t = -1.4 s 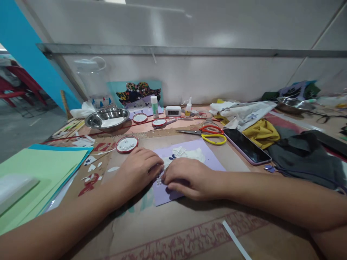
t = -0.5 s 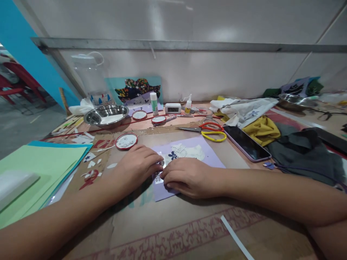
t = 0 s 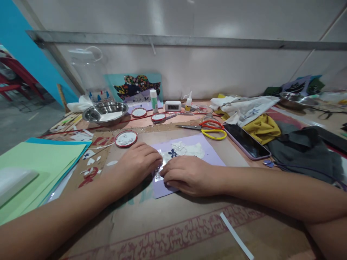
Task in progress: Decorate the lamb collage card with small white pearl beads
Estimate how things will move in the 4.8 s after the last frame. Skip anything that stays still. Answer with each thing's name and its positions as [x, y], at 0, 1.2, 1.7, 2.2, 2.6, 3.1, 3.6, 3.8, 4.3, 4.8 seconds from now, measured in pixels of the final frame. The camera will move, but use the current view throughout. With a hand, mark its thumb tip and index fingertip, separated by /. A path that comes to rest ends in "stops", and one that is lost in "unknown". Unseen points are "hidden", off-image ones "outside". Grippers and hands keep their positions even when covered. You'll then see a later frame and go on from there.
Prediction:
red and yellow handled scissors: [204, 129] [204, 129] [202, 130] [205, 137] [198, 149] [195, 153] [199, 144] [196, 143] [195, 138] [202, 131]
clear sheet of pearl beads: [158, 173] [159, 170] [157, 167] [157, 169] [157, 169] [157, 172] [160, 164] [162, 159] [162, 164] [162, 164]
left hand: [162, 162]/[160, 163] [160, 155]/[159, 156] [160, 153]/[159, 156] [160, 153]/[160, 156] [160, 154]/[159, 156] [160, 156]/[159, 158] [158, 149]/[156, 152] [157, 148]/[156, 151] [152, 142]/[153, 145] [155, 148]/[156, 147]
right hand: [168, 183]/[166, 186] [200, 133]/[187, 130] [207, 130]/[197, 124] [206, 138]/[195, 136] [204, 150]/[190, 150] [202, 152]/[189, 152] [201, 155]/[191, 145] [199, 154]/[188, 143] [195, 148]/[188, 137] [200, 130]/[193, 126]

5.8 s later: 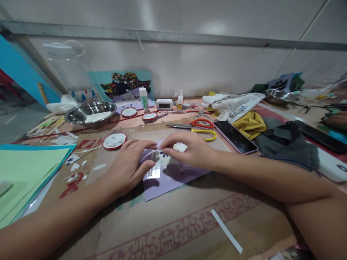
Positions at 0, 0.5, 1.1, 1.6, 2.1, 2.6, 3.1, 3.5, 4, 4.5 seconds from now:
clear sheet of pearl beads: [154, 165] [148, 159] [146, 165] [145, 166] [147, 160] [144, 165] [145, 163] stops
purple lamb collage card: [176, 168] [176, 168] [176, 168] [176, 168] [176, 168] [176, 168] [176, 168] [176, 168] [176, 168] [176, 160]
left hand: [155, 160]/[157, 148] [154, 160]/[157, 149] [159, 166]/[161, 153] [159, 166]/[161, 153] [157, 158]/[161, 152] [146, 145]/[143, 157] [140, 151]/[148, 148] [142, 162]/[156, 146] [146, 149]/[148, 139] [141, 147]/[147, 138]
right hand: [162, 154]/[160, 155] [175, 139]/[173, 141] [177, 139]/[175, 143] [178, 139]/[175, 144] [179, 140]/[174, 144] [191, 129]/[184, 127] [191, 129]/[185, 127] [192, 129]/[187, 126] [192, 128]/[187, 125] [188, 134]/[185, 124]

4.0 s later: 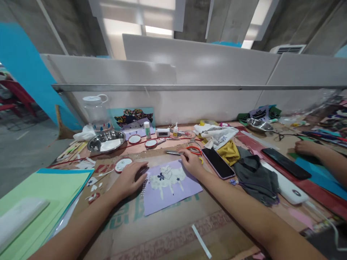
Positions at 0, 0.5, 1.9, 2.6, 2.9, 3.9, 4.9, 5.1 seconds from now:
clear sheet of pearl beads: [145, 185] [145, 185] [139, 180] [144, 183] [143, 180] [144, 186] [142, 186] [141, 187]
purple lamb collage card: [170, 183] [167, 184] [162, 174] [155, 168] stops
left hand: [146, 174]/[148, 165] [142, 172]/[147, 165] [138, 166]/[141, 162] [148, 192]/[148, 168] [142, 175]/[144, 170] [145, 179]/[147, 180] [144, 175]/[145, 176] [144, 176]/[145, 177]
right hand: [182, 156]/[178, 153] [179, 160]/[177, 152] [187, 153]/[184, 150] [147, 205]/[144, 205] [148, 197]/[147, 196] [147, 200]/[148, 200] [186, 156]/[181, 152] [192, 156]/[186, 149]

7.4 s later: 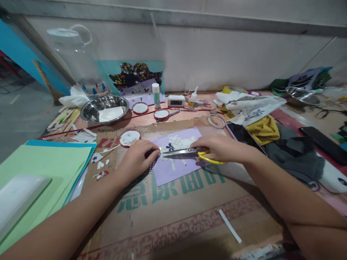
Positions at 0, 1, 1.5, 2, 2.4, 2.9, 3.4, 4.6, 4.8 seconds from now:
red and yellow handled scissors: [197, 153] [215, 126] stops
clear sheet of pearl beads: [152, 165] [150, 164] [155, 166] [157, 169] [155, 162] [157, 169] [158, 170] [156, 160] [153, 159]
left hand: [159, 151]/[159, 153] [162, 158]/[164, 157] [166, 163]/[167, 157] [168, 168]/[169, 159] [168, 161]/[166, 157] [170, 168]/[169, 164] [169, 168]/[170, 164] [158, 155]/[163, 154] [156, 152]/[161, 151]
right hand: [198, 157]/[194, 154] [188, 147]/[187, 148] [171, 166]/[170, 166] [173, 166]/[170, 168] [180, 155]/[179, 156] [172, 168]/[171, 169] [173, 170]/[170, 169] [176, 166]/[171, 166] [175, 167]/[172, 166]

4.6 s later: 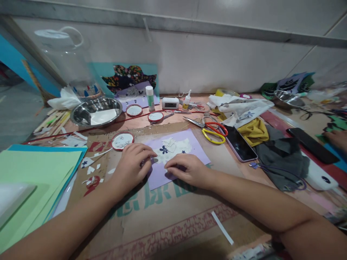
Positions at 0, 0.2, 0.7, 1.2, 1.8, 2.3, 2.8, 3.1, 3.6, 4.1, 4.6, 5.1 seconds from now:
clear sheet of pearl beads: [149, 163] [146, 163] [142, 172] [142, 170] [141, 171] [141, 173] stops
left hand: [150, 158]/[156, 157] [149, 155]/[154, 154] [145, 152]/[150, 148] [142, 153]/[145, 145] [143, 153]/[147, 146] [145, 154]/[148, 147] [145, 154]/[148, 147] [146, 154]/[148, 148] [145, 154]/[151, 152] [146, 155]/[151, 156] stops
right hand: [168, 169]/[164, 169] [168, 170]/[164, 169] [188, 135]/[186, 135] [190, 130]/[189, 130] [188, 133]/[186, 133] [195, 129]/[193, 130] [190, 133]/[187, 133] [191, 135]/[188, 134] [160, 154]/[160, 155] [155, 155]/[157, 154] [156, 155]/[158, 157] [158, 156]/[159, 159]

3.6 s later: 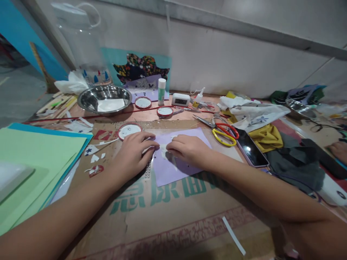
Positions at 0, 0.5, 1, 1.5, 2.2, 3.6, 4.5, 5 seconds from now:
red and yellow handled scissors: [217, 129] [217, 129] [217, 129] [217, 129] [217, 129] [214, 129] [193, 151] [187, 152]
left hand: [154, 148]/[159, 147] [154, 149]/[159, 151] [154, 150]/[158, 151] [153, 149]/[158, 150] [153, 149]/[158, 151] [151, 155]/[155, 155] [153, 150]/[153, 150] [152, 148]/[152, 149]
right hand: [170, 150]/[168, 151] [164, 150]/[165, 150] [165, 151]/[166, 153] [167, 152]/[166, 155] [171, 153]/[168, 153] [217, 131]/[209, 122] [199, 151]/[187, 144] [193, 153]/[183, 146]

